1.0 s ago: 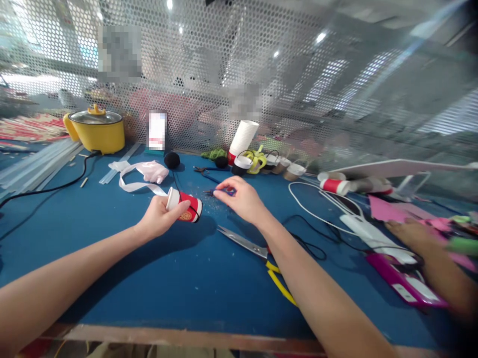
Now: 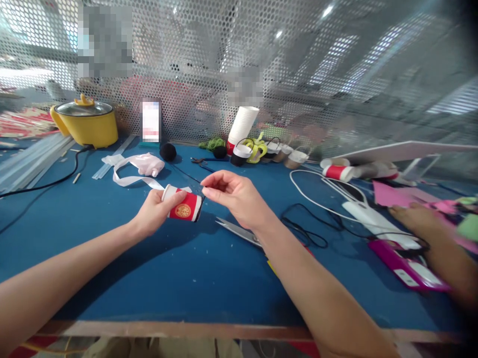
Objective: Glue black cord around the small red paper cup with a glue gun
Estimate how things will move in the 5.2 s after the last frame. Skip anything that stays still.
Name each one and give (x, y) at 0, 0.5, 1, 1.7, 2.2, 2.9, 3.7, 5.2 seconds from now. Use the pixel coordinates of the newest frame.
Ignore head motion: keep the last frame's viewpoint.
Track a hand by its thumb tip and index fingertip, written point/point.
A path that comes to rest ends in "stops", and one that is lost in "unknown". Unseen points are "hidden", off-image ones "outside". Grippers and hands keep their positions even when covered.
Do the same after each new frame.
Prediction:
left hand: (190, 192)/(187, 203) (189, 196)/(185, 209) (190, 196)/(187, 207) (192, 194)/(188, 204) (188, 198)/(181, 214) (187, 200)/(177, 218) (188, 193)/(182, 206) (183, 187)/(180, 198)
right hand: (203, 191)/(204, 185) (203, 191)/(205, 186) (204, 190)/(206, 185) (205, 189)/(207, 185) (203, 193)/(205, 188) (202, 194)/(204, 189) (204, 189)/(206, 188) (198, 204)/(196, 208)

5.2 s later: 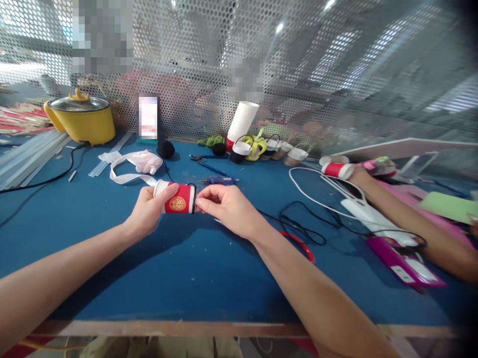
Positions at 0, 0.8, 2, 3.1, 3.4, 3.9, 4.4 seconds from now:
left hand: (181, 185)/(178, 196) (181, 184)/(176, 196) (180, 189)/(184, 198) (181, 196)/(177, 210) (179, 196)/(176, 210) (180, 199)/(172, 209) unknown

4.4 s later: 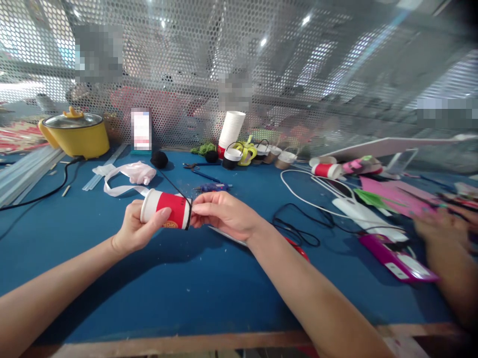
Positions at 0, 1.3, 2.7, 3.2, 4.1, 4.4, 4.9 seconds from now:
small red paper cup: hidden (169, 209) (170, 209) (169, 207) (170, 195) (174, 211) (174, 212)
black cord: (190, 207) (186, 207) (186, 205) (185, 204) (188, 193) (186, 208) (184, 212)
right hand: (191, 209)/(192, 212) (187, 207)/(187, 211) (190, 208)/(189, 218) (188, 210)/(186, 215) (198, 184)/(195, 190) (184, 184)/(168, 197) (219, 182)/(217, 183)

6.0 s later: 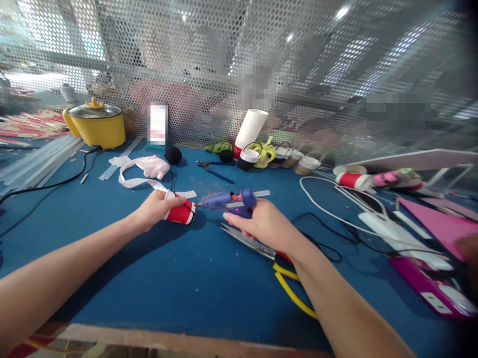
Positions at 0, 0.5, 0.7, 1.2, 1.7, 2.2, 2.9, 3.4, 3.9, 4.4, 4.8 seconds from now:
small red paper cup: (179, 210) (178, 207) (179, 207) (180, 203) (181, 201) (181, 199) stops
blue hot glue gun: (232, 202) (232, 205) (234, 205) (237, 206) (241, 202) (242, 198) (237, 194) (238, 188) (240, 185) stops
left hand: (188, 200)/(184, 207) (187, 197)/(184, 206) (188, 196)/(184, 205) (189, 195)/(189, 203) (188, 198)/(190, 206) (188, 198)/(187, 209) (186, 189)/(187, 199) (185, 193)/(187, 202) (186, 198)/(185, 210) stops
right hand: (225, 213)/(234, 225) (227, 215)/(240, 228) (228, 214)/(239, 226) (230, 216)/(236, 225) (233, 213)/(243, 224) (233, 210)/(250, 224) (233, 208)/(240, 219) (233, 202)/(251, 219) stops

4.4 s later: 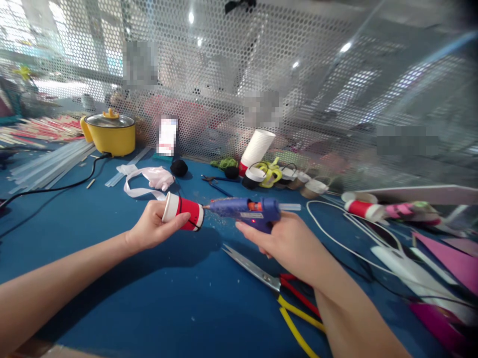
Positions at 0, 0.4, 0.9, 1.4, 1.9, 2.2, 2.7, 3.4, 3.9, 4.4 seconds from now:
blue hot glue gun: (248, 210) (249, 210) (249, 213) (247, 218) (248, 216) (249, 210) (248, 210) (245, 218) (252, 204) (240, 200)
black cord: (193, 224) (193, 223) (194, 221) (193, 216) (192, 216) (193, 222) (193, 221) (192, 214) (192, 213) (196, 217)
left hand: (190, 214)/(193, 225) (190, 214)/(192, 225) (190, 211)/(194, 220) (190, 208)/(188, 218) (188, 206)/(190, 216) (189, 214)/(193, 224) (189, 213)/(193, 221) (190, 207)/(185, 217) (191, 204)/(189, 215) (192, 208)/(190, 219)
right hand: (239, 219)/(257, 240) (239, 220)/(257, 240) (240, 222)/(261, 245) (240, 228)/(248, 244) (240, 226)/(257, 248) (239, 221)/(262, 243) (239, 221)/(258, 240) (238, 226)/(247, 241) (238, 221)/(244, 225) (237, 198)/(242, 210)

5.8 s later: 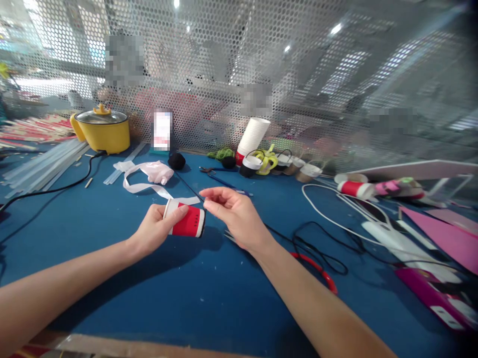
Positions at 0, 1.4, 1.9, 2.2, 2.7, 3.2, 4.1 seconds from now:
small red paper cup: (185, 220) (186, 223) (186, 223) (185, 224) (184, 223) (181, 209) (190, 214)
black cord: (203, 206) (205, 213) (208, 210) (208, 211) (205, 216) (200, 207) (209, 213)
left hand: (190, 206)/(186, 226) (188, 220)/(181, 240) (187, 220)/(178, 242) (187, 220)/(179, 242) (188, 221)/(178, 243) (183, 198)/(181, 214) (191, 195)/(192, 212)
right hand: (204, 202)/(200, 195) (202, 194)/(197, 208) (205, 197)/(206, 202) (204, 197)/(206, 202) (197, 204)/(201, 208) (197, 215)/(202, 216) (207, 214)/(213, 222)

